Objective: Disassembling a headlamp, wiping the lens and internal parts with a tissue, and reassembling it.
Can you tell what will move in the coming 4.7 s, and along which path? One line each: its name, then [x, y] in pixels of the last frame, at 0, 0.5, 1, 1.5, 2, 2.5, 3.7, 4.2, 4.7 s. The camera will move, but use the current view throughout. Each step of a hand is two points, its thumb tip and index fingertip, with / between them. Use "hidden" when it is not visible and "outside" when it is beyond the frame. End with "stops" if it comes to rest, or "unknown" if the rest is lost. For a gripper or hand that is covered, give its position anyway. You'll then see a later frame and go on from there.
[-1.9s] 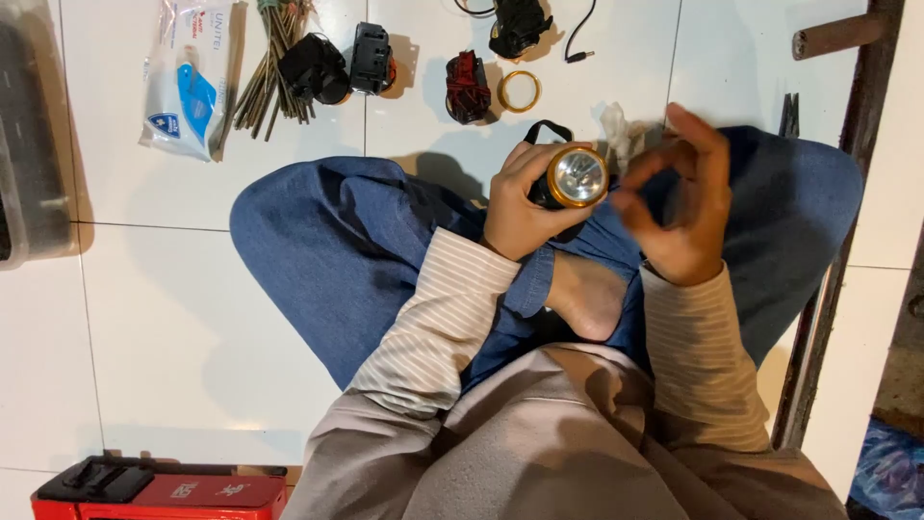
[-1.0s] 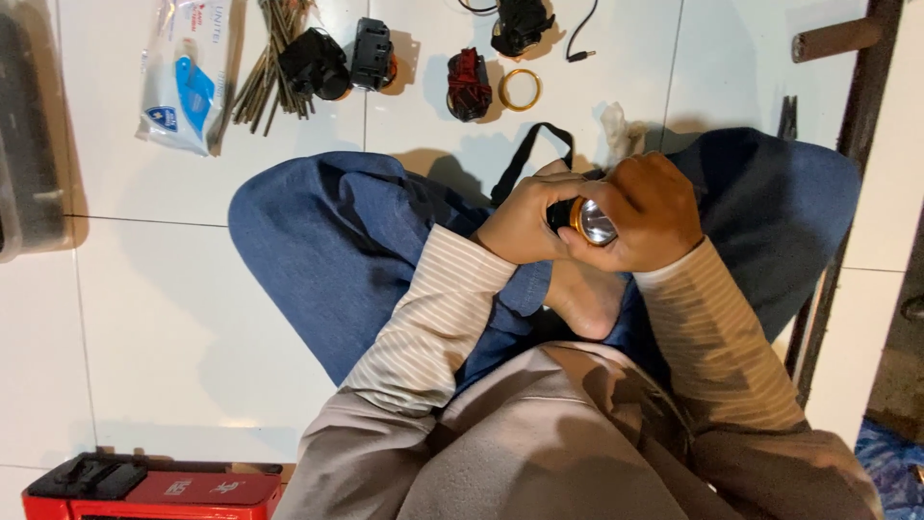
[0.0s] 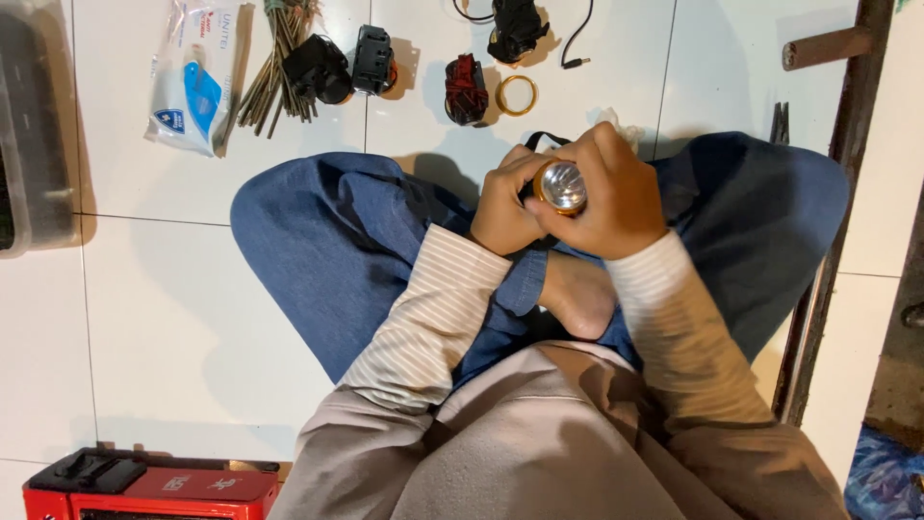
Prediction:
black headlamp with gold bezel and strap: [559, 188] [566, 203] [557, 198] [509, 159] [517, 159] [516, 141] [520, 160] [479, 154] [503, 163]
left hand: [569, 188]/[568, 172] [582, 216]/[574, 190] [571, 218]/[573, 189] [497, 118]/[510, 125] [513, 130]/[485, 128] [504, 129]/[483, 111] [488, 172]/[492, 138] [491, 163]/[462, 137] [497, 180]/[483, 146]
right hand: [531, 195]/[562, 162] [538, 214]/[569, 179] [534, 215]/[562, 158] [533, 217]/[554, 142] [550, 201]/[539, 180] [583, 328]/[579, 337] [650, 390]/[610, 360] [652, 338]/[638, 320] [579, 279]/[588, 274]

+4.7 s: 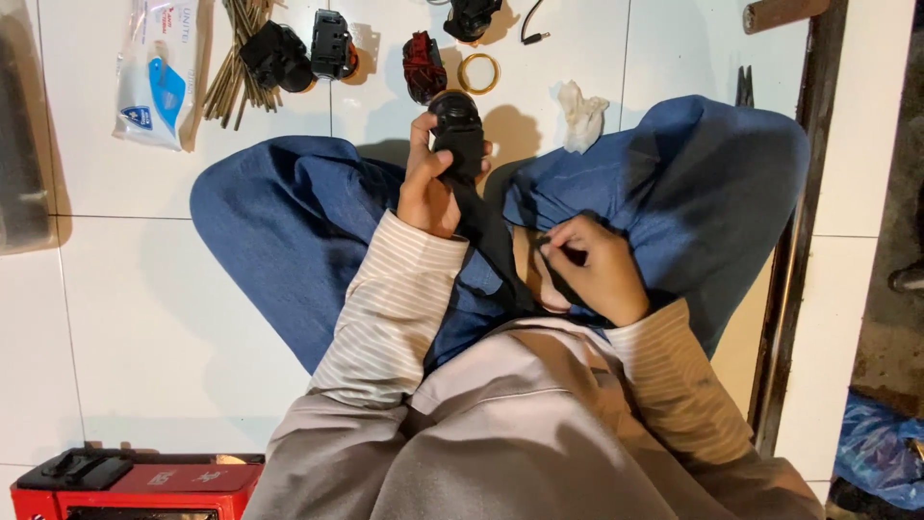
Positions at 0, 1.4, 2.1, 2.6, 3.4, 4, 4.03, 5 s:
black headlamp with gold bezel and strap: [458, 133] [536, 216] [531, 220] [553, 236] [524, 210] [533, 215] [531, 215] [521, 236]
left hand: [452, 150]/[437, 118] [529, 222]/[522, 199] [518, 225]/[514, 209] [549, 236]/[544, 223] [542, 229]/[524, 192] [538, 250]/[523, 208] [536, 250]/[521, 208] [535, 260]/[513, 210]
right hand: [547, 251]/[556, 245] [560, 219]/[564, 196] [562, 228]/[551, 214] [581, 254]/[583, 235] [556, 223]/[569, 208] [555, 223]/[567, 208] [553, 224]/[563, 210] [547, 226]/[552, 208]

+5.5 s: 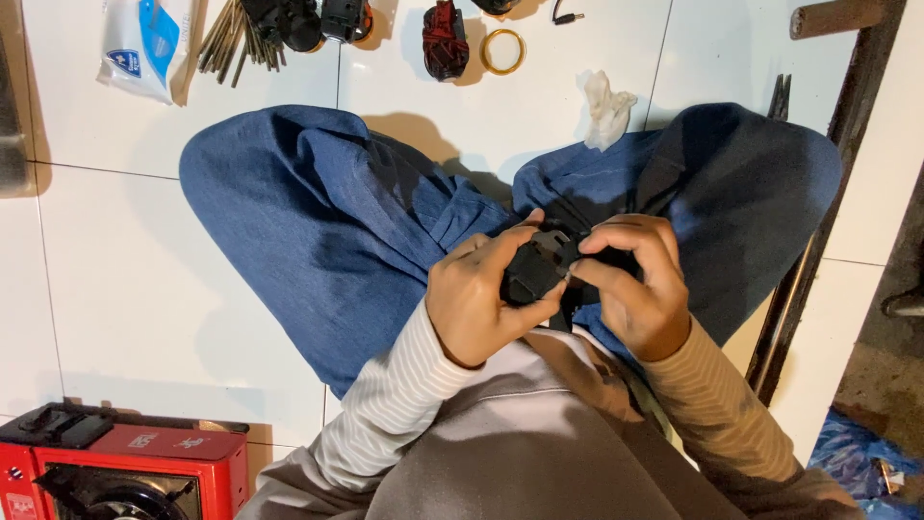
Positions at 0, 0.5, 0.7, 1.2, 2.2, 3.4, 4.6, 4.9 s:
black headlamp with gold bezel and strap: [540, 261] [543, 275] [543, 279] [544, 275] [540, 285] [539, 271] [377, 171] [465, 174]
left hand: [559, 281]/[535, 232] [557, 290]/[544, 241] [559, 296]/[550, 247] [552, 296]/[555, 253] [549, 310]/[550, 270] [537, 303]/[533, 261] [404, 221]/[372, 230] [431, 220]/[459, 180]
right hand: [590, 254]/[570, 268] [588, 257]/[566, 287] [582, 267]/[565, 291] [594, 293]/[572, 252] [576, 262]/[575, 261] [560, 259]/[563, 209] [643, 263]/[599, 258] [556, 448]/[556, 409]

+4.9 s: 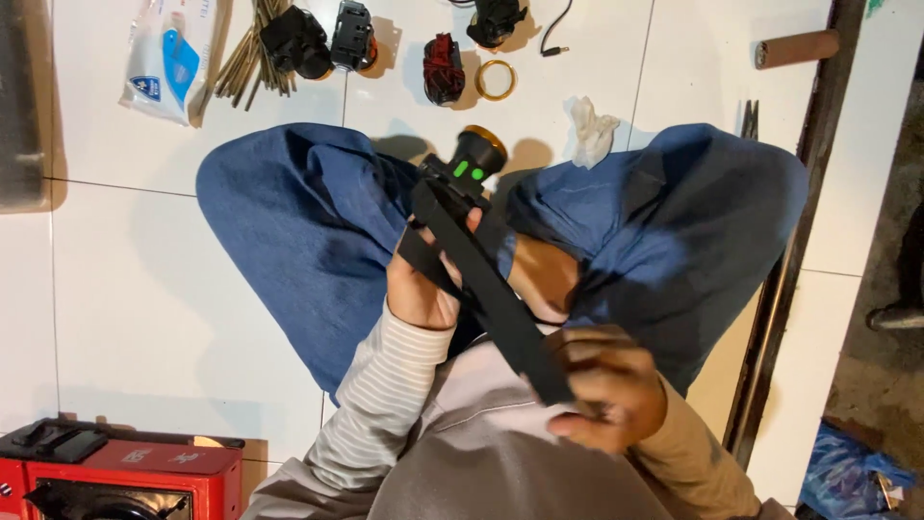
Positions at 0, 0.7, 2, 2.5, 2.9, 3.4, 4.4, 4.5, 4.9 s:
black headlamp with gold bezel and strap: [462, 179] [467, 193] [482, 226] [516, 236] [543, 265] [547, 228] [506, 177] [505, 168] [519, 165]
left hand: [430, 225]/[456, 191] [462, 223]/[462, 188] [498, 261]/[457, 223] [520, 281]/[495, 229] [553, 296]/[566, 224] [559, 219]/[564, 225] [518, 178]/[543, 176] [518, 157]/[537, 153] [531, 170]/[521, 142]
right hand: [550, 426]/[550, 392] [645, 355]/[663, 371] [526, 275]/[524, 289] [526, 273]/[542, 248] [560, 297]/[560, 251] [581, 227]/[572, 209] [664, 200]/[685, 187] [625, 215]/[649, 206] [504, 265]/[515, 274]

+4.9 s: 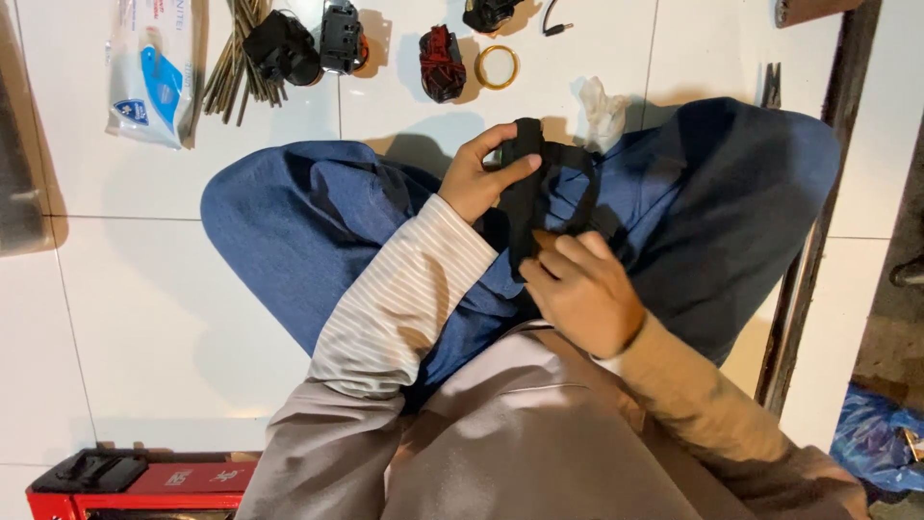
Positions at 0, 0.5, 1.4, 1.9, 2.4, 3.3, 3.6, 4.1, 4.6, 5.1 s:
black headlamp with gold bezel and strap: [528, 162] [538, 176] [568, 188] [566, 189] [555, 200] [555, 217] [551, 215] [551, 183] [542, 161] [546, 146]
left hand: [541, 164]/[527, 133] [546, 198]/[543, 153] [563, 218]/[569, 169] [561, 222]/[566, 186] [547, 214]/[559, 179] [538, 228]/[550, 208] [541, 230]/[539, 201] [562, 187]/[547, 150] [541, 157]/[521, 126] [529, 165]/[501, 112]
right hand: [523, 271]/[534, 278] [581, 211]/[616, 203] [582, 145]/[601, 147] [577, 146]/[592, 146] [577, 198]/[566, 192] [545, 224]/[555, 166] [556, 212]/[557, 191] [564, 174]/[573, 163] [565, 172]/[600, 144] [652, 172]/[639, 166]

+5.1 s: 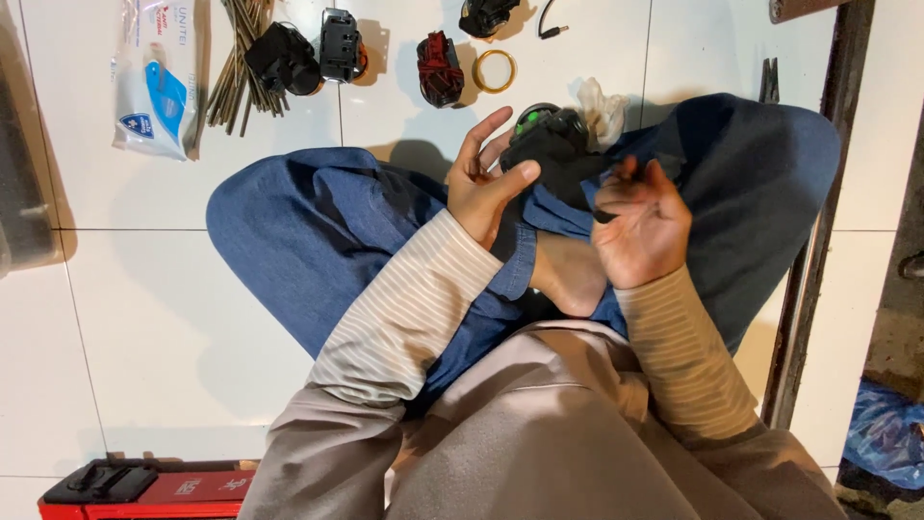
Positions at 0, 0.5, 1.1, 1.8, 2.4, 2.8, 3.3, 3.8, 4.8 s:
black headlamp with gold bezel and strap: [549, 144] [565, 184] [543, 167] [550, 179] [565, 193] [556, 187] [587, 280] [576, 362] [563, 259]
left hand: [532, 164]/[503, 112] [570, 225]/[546, 134] [548, 196]/[512, 138] [536, 188]/[532, 138] [561, 204]/[554, 167] [558, 220]/[516, 155] [568, 311]/[556, 312] [569, 400]/[570, 420] [608, 318]/[530, 200]
right hand: [655, 169]/[642, 162] [594, 169]/[594, 191] [543, 186]/[562, 192] [613, 209]/[611, 184] [637, 225]/[644, 198] [659, 203]/[623, 167] [643, 254]/[622, 215] [596, 330]/[580, 229] [572, 244]/[620, 193]

